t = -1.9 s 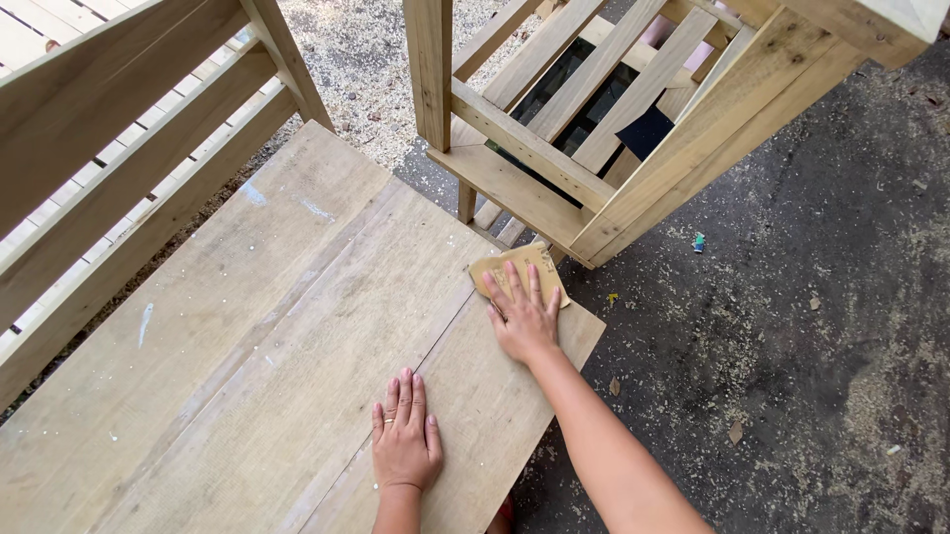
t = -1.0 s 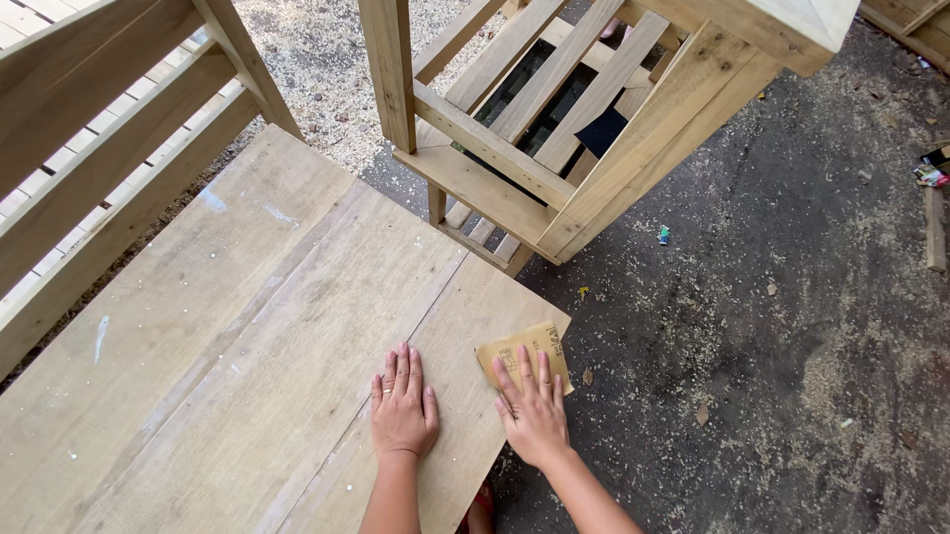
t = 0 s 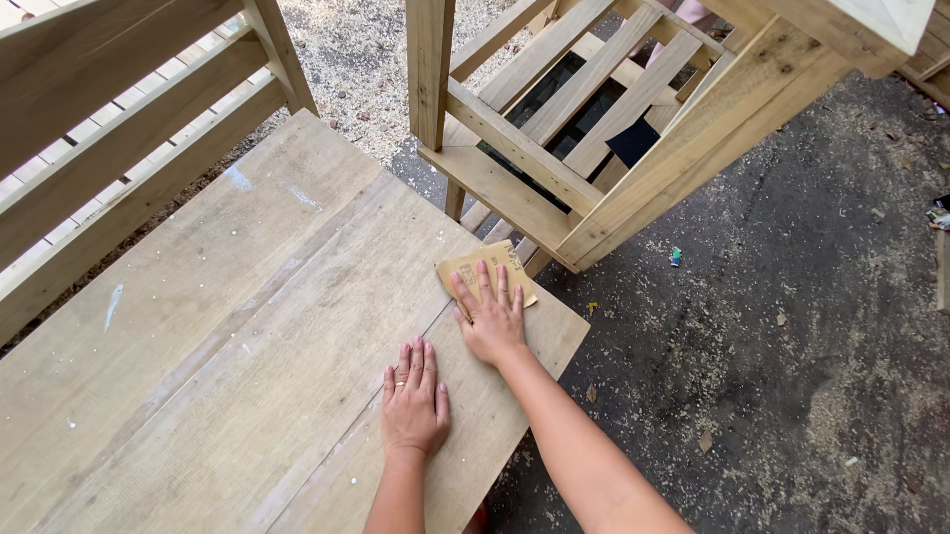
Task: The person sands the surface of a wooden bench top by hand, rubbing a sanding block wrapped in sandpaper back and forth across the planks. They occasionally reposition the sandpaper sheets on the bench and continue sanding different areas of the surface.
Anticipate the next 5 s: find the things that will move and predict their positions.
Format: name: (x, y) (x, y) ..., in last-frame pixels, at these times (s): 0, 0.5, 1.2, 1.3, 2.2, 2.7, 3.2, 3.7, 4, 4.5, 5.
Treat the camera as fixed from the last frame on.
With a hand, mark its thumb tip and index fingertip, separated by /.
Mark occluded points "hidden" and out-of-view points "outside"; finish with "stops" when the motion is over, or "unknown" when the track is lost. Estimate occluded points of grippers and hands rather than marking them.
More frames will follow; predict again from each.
tan-backed folded sandpaper: (485, 279) (431, 328) (362, 345) (413, 254) (343, 346) (383, 345) (331, 250) (349, 231) (391, 335) (386, 310) (385, 302)
left hand: (441, 389)/(426, 346) (302, 369)/(265, 339) (299, 379)/(274, 348) (301, 379)/(276, 348) (298, 374)/(273, 345) (309, 357)/(283, 330) (308, 350)/(280, 321) (311, 357)/(280, 326) stops
right hand: (454, 311)/(451, 271) (403, 364)/(396, 315) (345, 384)/(315, 350) (396, 279)/(387, 244) (353, 374)/(317, 351) (361, 384)/(343, 343) (313, 291)/(303, 249) (316, 258)/(317, 214) (363, 369)/(359, 319) (363, 332)/(356, 287) (358, 322)/(359, 282)

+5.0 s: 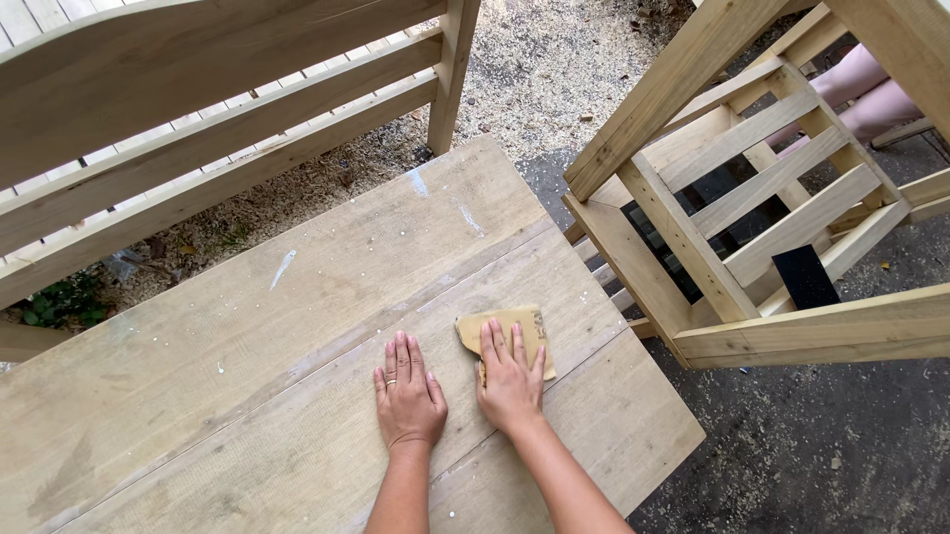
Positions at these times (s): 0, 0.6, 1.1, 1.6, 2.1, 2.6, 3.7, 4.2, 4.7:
tan-backed folded sandpaper: (506, 344) (548, 351) (538, 246) (557, 270) (490, 272) (458, 149) (509, 169) (293, 263) (374, 264)
left hand: (430, 376)/(408, 336) (425, 381)/(405, 339) (411, 375)/(395, 335) (494, 329)/(467, 294) (394, 313)/(362, 284) (397, 310)/(364, 277) (381, 304)/(343, 279) (268, 382)/(217, 368) (308, 364)/(271, 335)
right hand: (477, 356)/(486, 316) (509, 380)/(530, 336) (506, 269)/(510, 230) (529, 292)/(530, 253) (477, 314)/(458, 280) (427, 162)/(425, 131) (470, 169)/(478, 134) (282, 306)/(265, 278) (344, 301)/(335, 261)

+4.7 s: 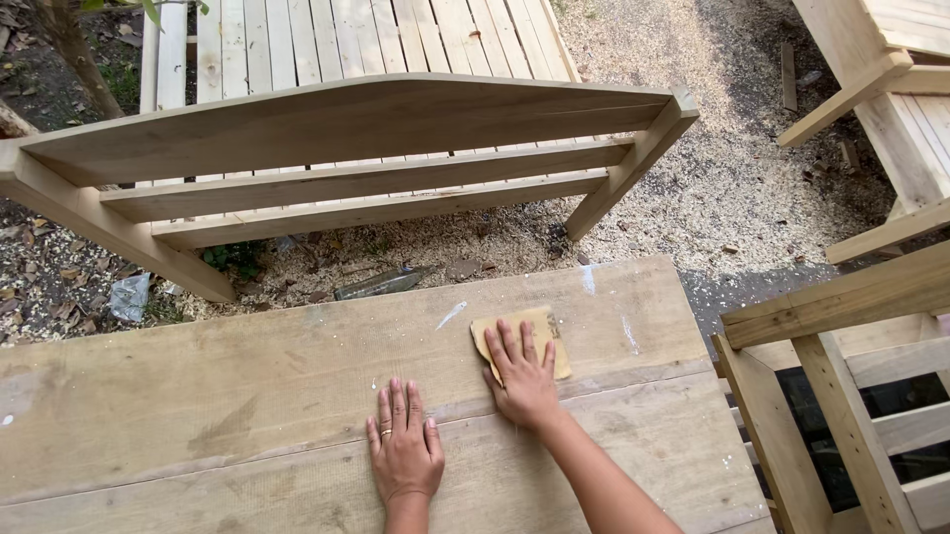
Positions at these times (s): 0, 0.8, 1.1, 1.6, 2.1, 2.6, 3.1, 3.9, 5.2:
tan-backed folded sandpaper: (520, 347) (451, 299) (542, 393) (525, 341) (519, 359) (499, 331) (535, 408) outside outside
left hand: (429, 418)/(409, 376) (422, 415)/(405, 375) (421, 416)/(406, 377) (414, 424)/(397, 386) (415, 425)/(398, 385) (420, 418)/(403, 380) (428, 405)/(405, 366) outside outside
right hand: (481, 371)/(486, 331) (427, 333)/(427, 293) (525, 432)/(517, 384) (502, 373)/(506, 332) (500, 401)/(502, 353) (471, 368)/(477, 322) (520, 447)/(509, 405) outside outside

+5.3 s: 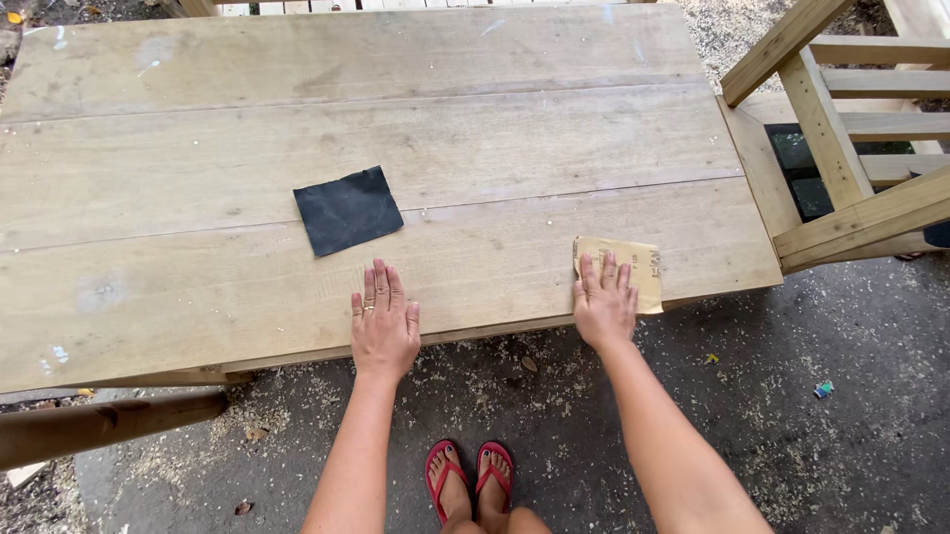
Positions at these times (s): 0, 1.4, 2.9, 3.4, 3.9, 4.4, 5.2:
tan-backed folded sandpaper: (617, 274) (541, 250) (512, 148) (498, 82) (429, 139) (452, 155) (229, 202)
black sandpaper sheet: (347, 211) (347, 211) (347, 211) (347, 211) (347, 211) (374, 210) (438, 169)
left hand: (421, 302)/(396, 263) (487, 224)/(467, 187) (455, 158)/(443, 129) (457, 150)/(444, 121) (401, 193)/(372, 163) (407, 219)/(364, 207) (202, 273)/(153, 254)
right hand: (538, 284)/(550, 253) (497, 275)/(496, 241) (483, 179)/(483, 147) (470, 110)/(470, 80) (406, 173)/(396, 146) (442, 181)/(437, 160) (185, 252)/(179, 190)

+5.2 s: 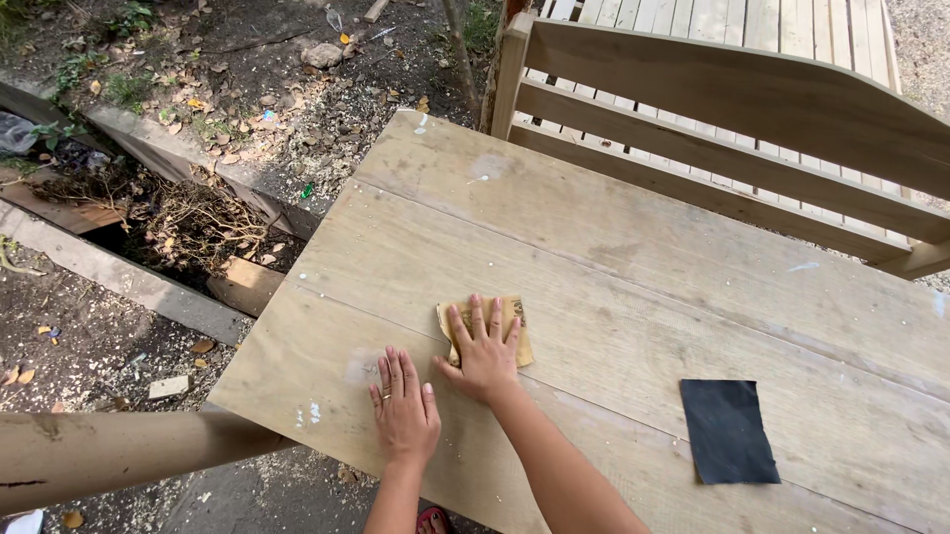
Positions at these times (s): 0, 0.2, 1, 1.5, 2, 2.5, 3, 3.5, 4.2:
tan-backed folded sandpaper: (484, 332) (460, 373) (486, 316) (477, 233) (501, 320) (494, 211) (497, 197) (520, 310) (544, 329)
left hand: (428, 381)/(400, 344) (401, 369)/(376, 337) (416, 311)/(405, 276) (430, 320)/(430, 281) (429, 328)/(430, 288) (425, 324)/(425, 284) (457, 295)/(443, 259) stops
right hand: (429, 362)/(450, 300) (420, 403)/(425, 343) (445, 333)/(454, 287) (433, 242)/(447, 202) (462, 341)/(471, 297) (469, 272)/(475, 234) (459, 223)/(489, 186) (496, 325)/(496, 290) (500, 341)/(512, 309)

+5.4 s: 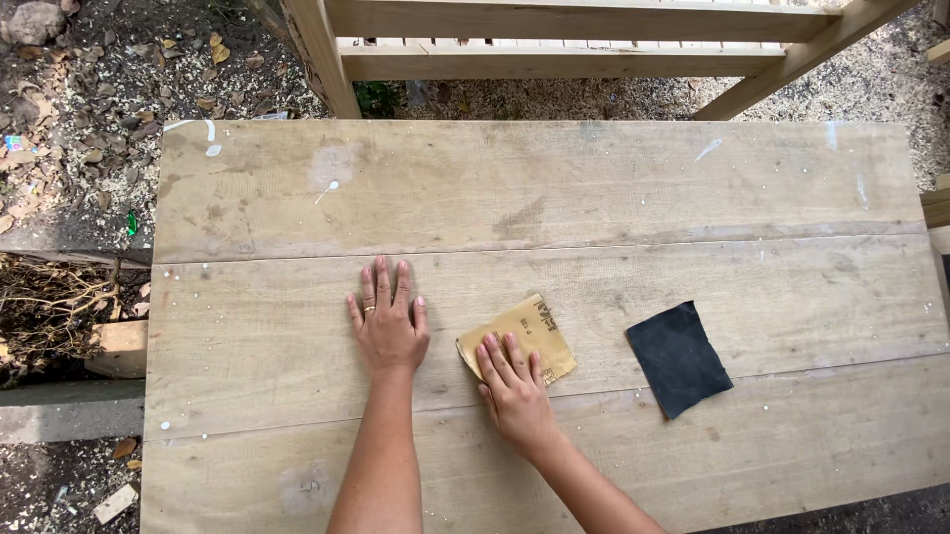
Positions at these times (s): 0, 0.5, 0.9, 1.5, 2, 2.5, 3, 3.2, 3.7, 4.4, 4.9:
tan-backed folded sandpaper: (517, 346) (474, 164) (480, 260) (429, 200) (277, 370) (524, 375) (258, 414) (372, 436) (272, 375) (314, 396) (228, 368)
left hand: (420, 300)/(403, 261) (419, 304)/(406, 265) (421, 304)/(403, 264) (402, 293)/(355, 260) (299, 413)/(234, 391) (331, 477)/(275, 451) (261, 514)/(200, 501) (254, 476)/(194, 459) (268, 438)/(215, 424) (271, 450)/(230, 429) (273, 444)/(229, 424)
right hand: (474, 373)/(473, 333) (430, 184)/(433, 148) (448, 296)/(444, 261) (410, 249)/(390, 217) (268, 423)/(219, 386) (479, 392)/(483, 349) (229, 465)/(216, 424) (341, 478)/(326, 437) (253, 430)/(236, 388) (292, 451)/(268, 412) (217, 428)/(192, 394)

